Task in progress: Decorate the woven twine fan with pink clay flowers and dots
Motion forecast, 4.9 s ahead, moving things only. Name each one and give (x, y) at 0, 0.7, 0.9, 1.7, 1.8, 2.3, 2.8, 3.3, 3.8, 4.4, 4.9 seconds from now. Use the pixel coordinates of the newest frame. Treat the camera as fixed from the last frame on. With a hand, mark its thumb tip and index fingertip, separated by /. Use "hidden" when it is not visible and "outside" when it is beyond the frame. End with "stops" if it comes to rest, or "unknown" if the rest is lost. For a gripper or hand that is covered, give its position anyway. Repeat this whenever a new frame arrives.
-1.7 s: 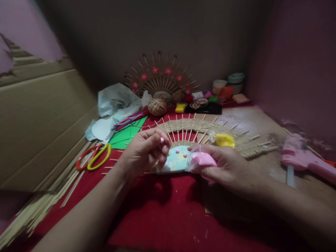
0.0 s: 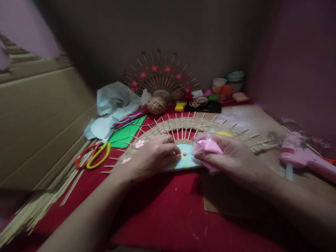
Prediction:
bag of pink clay: (208, 148) (208, 148) (208, 148) (200, 161) (199, 162) (199, 167) (201, 158) stops
small pink clay ball: hidden hidden hidden hidden hidden hidden (175, 150) (170, 143) (172, 146) (166, 136) (161, 137)
left hand: (178, 156)/(178, 156) (175, 155)/(178, 157) (176, 155)/(178, 156) (187, 161)/(193, 156) (190, 162)/(191, 157) (188, 170)/(184, 173) (176, 151)/(176, 153) (173, 141)/(176, 138) (172, 147)/(171, 143) (166, 133)/(172, 142) (168, 139)/(163, 140)
right hand: (195, 154)/(195, 154) (195, 155)/(195, 155) (195, 155)/(194, 155) (196, 167)/(190, 165) (196, 169)/(190, 166) (195, 172)/(189, 174) (197, 165)/(191, 167) (197, 165)/(192, 166) (196, 165)/(191, 166) (196, 164)/(194, 167) (196, 165)/(195, 167)

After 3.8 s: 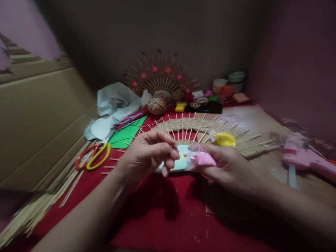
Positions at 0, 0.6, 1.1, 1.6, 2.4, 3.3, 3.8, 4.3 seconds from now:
bag of pink clay: (202, 160) (203, 159) (204, 159) (204, 159) (206, 155) (213, 146) stops
small pink clay ball: (173, 147) (167, 136) (162, 138) (164, 140) (168, 143) (170, 144) (172, 150) hidden
left hand: (173, 147)/(172, 144) (167, 134)/(173, 143) (169, 140)/(164, 141) (171, 139)/(174, 137) (171, 145)/(173, 141) (171, 142)/(172, 146) (179, 159)/(174, 152) (183, 160)/(180, 157)
right hand: (197, 166)/(192, 167) (197, 165)/(196, 168) (197, 166)/(196, 168) (198, 167)/(196, 169) (197, 162)/(193, 162) (199, 151)/(204, 156) (199, 151)/(204, 156) (198, 152)/(201, 155)

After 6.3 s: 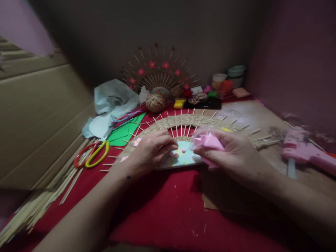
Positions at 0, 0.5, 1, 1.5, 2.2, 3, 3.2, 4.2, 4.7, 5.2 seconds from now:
bag of pink clay: (210, 143) (205, 149) (211, 172) (213, 174) (210, 169) stops
small pink clay ball: hidden hidden (165, 151) (165, 151) (165, 151) hidden hidden (146, 119) (147, 117) (148, 115)
left hand: (175, 146)/(176, 148) (171, 143)/(172, 145) (163, 134)/(166, 139) (129, 120)/(134, 125) (133, 129)/(137, 131) (130, 128)/(134, 130) (125, 126)/(129, 125) (125, 125)/(128, 123) (128, 128)/(130, 126) (116, 121)/(121, 123)
right hand: (196, 148)/(198, 152) (195, 158)/(191, 153) (204, 176)/(201, 172) (215, 178)/(212, 183) (190, 151)/(190, 154) (167, 147)/(166, 153) (161, 138)/(161, 144) (149, 122)/(148, 123) (149, 119)/(149, 118) (145, 113)/(146, 112)

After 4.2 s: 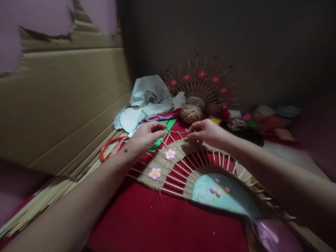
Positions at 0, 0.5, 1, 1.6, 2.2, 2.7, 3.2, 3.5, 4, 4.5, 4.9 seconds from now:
woven twine fan: (216, 161) (218, 162) (218, 160) (218, 164) (223, 167) (224, 173) (224, 173) (224, 173) (224, 173) (224, 172) (219, 166)
small pink clay ball: (187, 132) (189, 131) (191, 129) hidden hidden hidden hidden hidden hidden (187, 153) (187, 153)
small pink clay ball: (217, 180) (217, 180) (217, 180) (217, 180) (217, 180) (217, 180) (217, 180) (217, 180) (217, 180) (217, 180) (225, 192)
left hand: (168, 133)/(168, 130) (167, 136)/(167, 133) (156, 123)/(157, 126) (167, 118)/(179, 136) (175, 141)/(184, 136) stops
right hand: (189, 137)/(188, 137) (185, 131)/(188, 131) (187, 125)/(191, 125) (185, 126)/(188, 127) (190, 134)/(191, 133) (188, 153)/(187, 152) (186, 153)/(187, 157) (188, 152)/(185, 155) (195, 156)/(187, 158) (201, 154)/(188, 154) (227, 185)/(224, 194)

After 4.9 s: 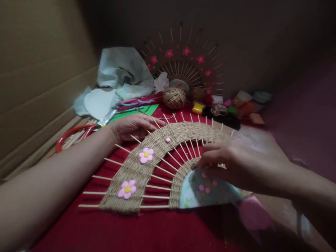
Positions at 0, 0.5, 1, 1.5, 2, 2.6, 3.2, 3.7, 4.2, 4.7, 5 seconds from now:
small pink clay ball: (204, 175) (194, 155) hidden hidden hidden hidden (172, 139) stops
right hand: (206, 168)/(203, 177) (197, 154)/(196, 158) (173, 138)/(172, 140) (174, 137)/(170, 141) (175, 141)/(170, 144) (180, 140)/(169, 142) (213, 182)/(216, 188) (197, 146)/(196, 148) (175, 134)/(173, 136) (175, 135)/(171, 140) (176, 136)/(171, 142)

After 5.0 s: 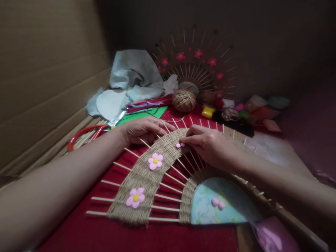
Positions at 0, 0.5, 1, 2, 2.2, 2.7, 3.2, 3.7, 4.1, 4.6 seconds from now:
small pink clay ball: (221, 205) (221, 205) (221, 205) hidden hidden (180, 136) stops
right hand: (187, 141)/(181, 147) (190, 142)/(182, 147) (223, 203)/(228, 207) (182, 134)/(179, 136) (182, 135)/(179, 138) (186, 138)/(180, 143) (190, 140)/(177, 141) (196, 140)/(180, 140) (195, 141)/(180, 142) (202, 141)/(187, 143)

